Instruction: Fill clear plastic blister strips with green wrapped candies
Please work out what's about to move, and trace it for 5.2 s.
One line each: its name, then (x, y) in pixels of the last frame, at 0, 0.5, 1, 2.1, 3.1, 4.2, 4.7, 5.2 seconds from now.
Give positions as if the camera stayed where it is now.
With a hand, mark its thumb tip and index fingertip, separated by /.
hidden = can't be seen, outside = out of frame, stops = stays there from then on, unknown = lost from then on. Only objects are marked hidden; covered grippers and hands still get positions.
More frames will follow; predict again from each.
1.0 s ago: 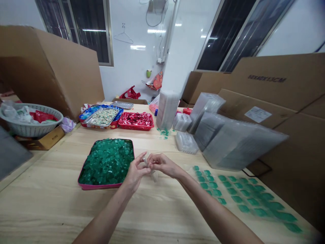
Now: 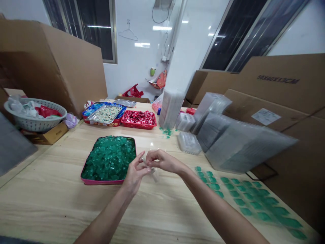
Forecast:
clear plastic blister strip: (149, 166) (148, 165) (148, 166) (146, 165) (145, 169) (146, 171) (144, 170) (151, 191)
left hand: (152, 169)/(145, 151) (151, 168)/(144, 151) (150, 168)/(142, 152) (150, 170)/(143, 152) (147, 174)/(144, 157) (150, 176)/(141, 163) (150, 176)/(139, 161) (149, 211)/(138, 188)
right hand: (146, 165)/(149, 167) (148, 162)/(150, 165) (155, 152)/(157, 156) (144, 166)/(146, 169) (146, 170)/(147, 171) (168, 146)/(169, 148) (158, 184)/(156, 187) (173, 176)/(171, 182)

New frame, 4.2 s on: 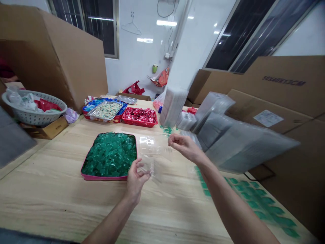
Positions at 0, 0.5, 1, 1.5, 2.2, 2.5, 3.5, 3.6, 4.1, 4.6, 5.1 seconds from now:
clear plastic blister strip: (147, 168) (145, 167) (152, 188) (143, 208) (146, 208) stops
green wrapped candy: hidden hidden hidden hidden (130, 158) (143, 170) (146, 190) (146, 192) (146, 191) (149, 191) (148, 185)
left hand: (151, 173)/(142, 160) (151, 173)/(141, 158) (149, 207)/(139, 185) (146, 230)/(145, 210) (149, 229)/(146, 214) (147, 233)/(147, 220) (148, 194)/(145, 194) (148, 195)/(144, 194) (147, 195)/(142, 193) (147, 194)/(145, 194) (146, 209)/(147, 204)
right hand: (171, 144)/(171, 146) (159, 181)/(157, 184) (175, 174)/(172, 180) (146, 161)/(145, 161) (128, 162)/(127, 158) (145, 173)/(142, 165) (147, 190)/(146, 187) (146, 192)/(147, 188) (147, 195)/(150, 193) (150, 194)/(149, 192) (151, 185)/(148, 188)

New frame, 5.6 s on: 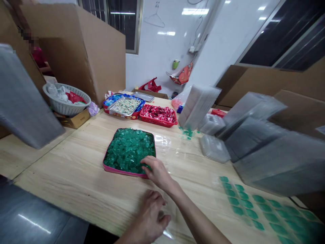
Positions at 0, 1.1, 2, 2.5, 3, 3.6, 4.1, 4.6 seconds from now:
green wrapped candy: (143, 165) (168, 195) stops
green wrapped candy: hidden hidden hidden hidden hidden (140, 164) (148, 170) (168, 194)
left hand: (167, 218)/(168, 209) (163, 214)/(165, 216) (164, 213)/(169, 208) (167, 213)/(171, 196) (170, 210)/(169, 193) (174, 221)/(171, 198) (151, 186)/(153, 183) (171, 202)/(168, 194)
right hand: (144, 166)/(140, 165) (174, 197)/(167, 197) (203, 212)/(198, 214) (205, 205)/(204, 211) (188, 122)/(188, 127) (142, 166)/(137, 166) (148, 176)/(148, 171) (172, 200)/(171, 198)

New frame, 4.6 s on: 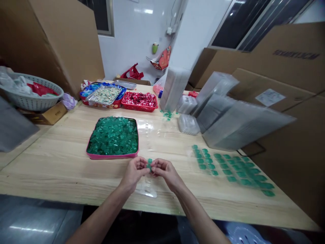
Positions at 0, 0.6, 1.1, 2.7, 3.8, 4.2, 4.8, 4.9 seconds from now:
green wrapped candy: hidden hidden (122, 151) (150, 179) hidden hidden hidden hidden
green wrapped candy: hidden hidden hidden hidden hidden (119, 148) (139, 172) (142, 176)
left hand: (150, 170)/(148, 165) (147, 171)/(151, 170) (147, 168)/(147, 168) (148, 178)/(149, 181) (150, 181)/(154, 180) unknown
right hand: (151, 168)/(151, 167) (149, 162)/(146, 165) (125, 151)/(119, 154) (154, 178)/(152, 181) (141, 159)/(138, 161) (120, 149)/(116, 150) (139, 174)/(143, 172) (144, 176)/(147, 175)

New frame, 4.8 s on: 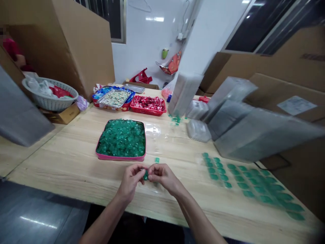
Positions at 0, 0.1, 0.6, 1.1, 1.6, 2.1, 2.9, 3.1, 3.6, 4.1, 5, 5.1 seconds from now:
clear plastic blister strip: (155, 178) (155, 178) (155, 178) (155, 178) (156, 173) (169, 179) (249, 185) (224, 174) stops
clear plastic blister strip: (154, 146) (154, 146) (154, 146) (154, 146) (154, 146) (154, 146) (154, 146) (153, 144) (159, 171) (156, 198) (160, 190) (160, 190)
green wrapped candy: (157, 160) (157, 160) (157, 160) (157, 160) (158, 160) (165, 165) (238, 171) (218, 161) stops
green wrapped candy: (157, 166) (157, 166) (157, 166) (157, 166) (157, 165) (166, 171) (242, 177) (221, 167) stops
green wrapped candy: (157, 174) (157, 174) (157, 174) (157, 174) (157, 171) (170, 178) (247, 185) (224, 173) stops
green wrapped candy: hidden hidden (156, 177) (156, 177) (155, 179) (170, 186) (252, 193) (227, 179) stops
green wrapped candy: (146, 176) (148, 180) (157, 185) (155, 186) (153, 187) (171, 195) (218, 188) (231, 187) stops
left hand: (146, 168)/(146, 167) (147, 170)/(145, 171) (158, 183)/(156, 179) (153, 182)/(156, 186) (142, 175)/(144, 175) (154, 183)/(156, 182) (161, 161)/(162, 157) (159, 156)/(160, 155) (159, 188)/(164, 192) (154, 214)/(156, 225) (153, 166)/(159, 167) (161, 177)/(159, 172)
right hand: (147, 178)/(150, 176) (151, 181)/(154, 180) (159, 182)/(161, 184) (163, 186)/(158, 187) (163, 191)/(155, 187) (186, 198)/(181, 191) (273, 192)/(268, 193) (252, 182)/(250, 180) (174, 162)/(171, 162) (179, 160)/(174, 160) (158, 185)/(157, 180) (159, 185)/(158, 180)

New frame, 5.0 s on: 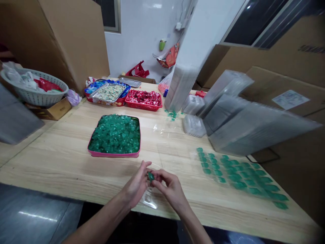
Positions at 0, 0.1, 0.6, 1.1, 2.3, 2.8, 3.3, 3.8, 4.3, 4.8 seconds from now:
green wrapped candy: (151, 176) (152, 175) (151, 177) (152, 180) (155, 163) (155, 165) (139, 162) stops
left hand: (146, 162)/(153, 163) (154, 173)/(152, 168) (154, 180)/(150, 177) (152, 182)/(150, 180) (152, 165)/(155, 162) (152, 163)/(155, 164) (141, 167)/(144, 165) (137, 165)/(141, 163) stops
right hand: (151, 181)/(150, 176) (152, 181)/(151, 176) (153, 182)/(153, 177) (153, 186)/(155, 181) (159, 165)/(157, 165) (159, 166)/(152, 166) (142, 152)/(138, 153) (137, 146)/(131, 147) (137, 149)/(133, 150) (136, 151)/(131, 153)

